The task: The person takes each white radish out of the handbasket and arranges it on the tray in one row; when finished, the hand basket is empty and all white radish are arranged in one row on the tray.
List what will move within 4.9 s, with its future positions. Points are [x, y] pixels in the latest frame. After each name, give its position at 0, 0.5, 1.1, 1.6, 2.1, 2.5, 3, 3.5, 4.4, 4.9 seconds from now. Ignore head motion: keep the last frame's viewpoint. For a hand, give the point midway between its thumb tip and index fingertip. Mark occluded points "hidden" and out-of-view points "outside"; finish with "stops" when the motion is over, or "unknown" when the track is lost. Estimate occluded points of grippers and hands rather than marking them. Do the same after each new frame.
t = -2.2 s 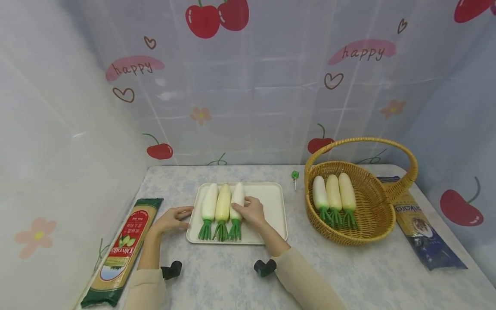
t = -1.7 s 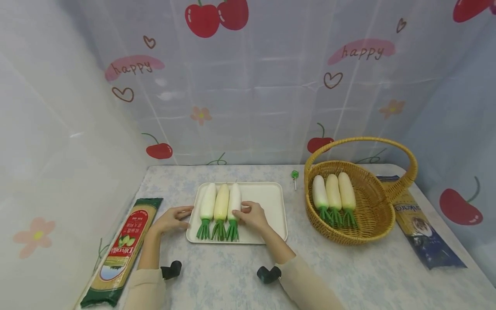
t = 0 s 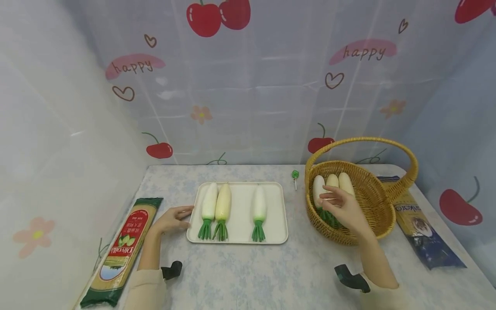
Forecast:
cream radish with green leaves: [346, 188] [346, 188] [347, 193] [350, 192] [354, 188] [349, 201] [318, 219] [284, 220] [271, 213] [258, 214]
right hand: [322, 193] [351, 191] [349, 193] [355, 187] [362, 185] [358, 196] [325, 213] [290, 214] [277, 207] [264, 208]

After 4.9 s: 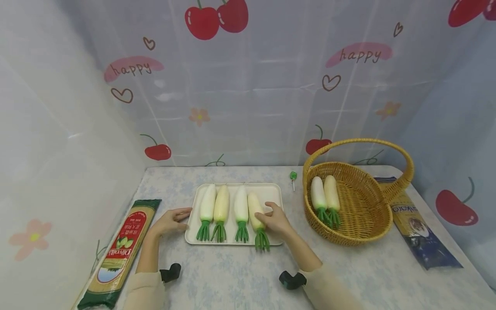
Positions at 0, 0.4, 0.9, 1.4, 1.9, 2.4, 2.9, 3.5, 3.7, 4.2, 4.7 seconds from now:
cream radish with green leaves: [257, 215] [248, 215] [247, 212] [248, 210] [247, 206] [251, 206] stops
right hand: [262, 209] [255, 209] [253, 208] [256, 206] [255, 207] [259, 207] [263, 205] [322, 186] [337, 182] [339, 189] [333, 192]

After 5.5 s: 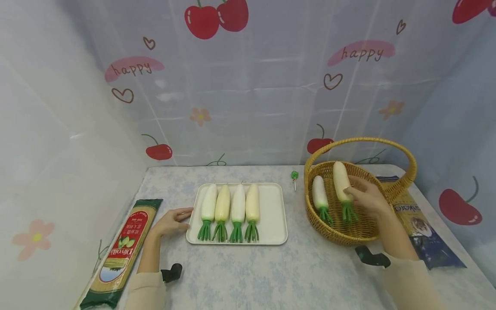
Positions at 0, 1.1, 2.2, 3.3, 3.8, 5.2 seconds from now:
cream radish with green leaves: [342, 186] [295, 216] [263, 208] [259, 209] stops
right hand: [348, 182] [302, 213] [269, 205] [262, 208] [266, 208] [326, 184]

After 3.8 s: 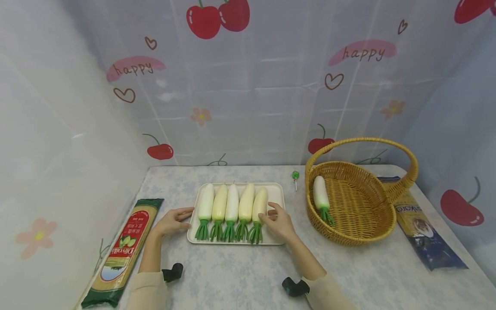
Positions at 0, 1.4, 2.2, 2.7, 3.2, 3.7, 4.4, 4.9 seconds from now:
white radish with green leaves: [321, 195] [321, 195] [322, 194] [331, 189] [340, 198] [317, 228] [275, 216] [273, 211]
right hand: [266, 208] [327, 184] [322, 186] [336, 181] [345, 191] [322, 221] [279, 211] [278, 205]

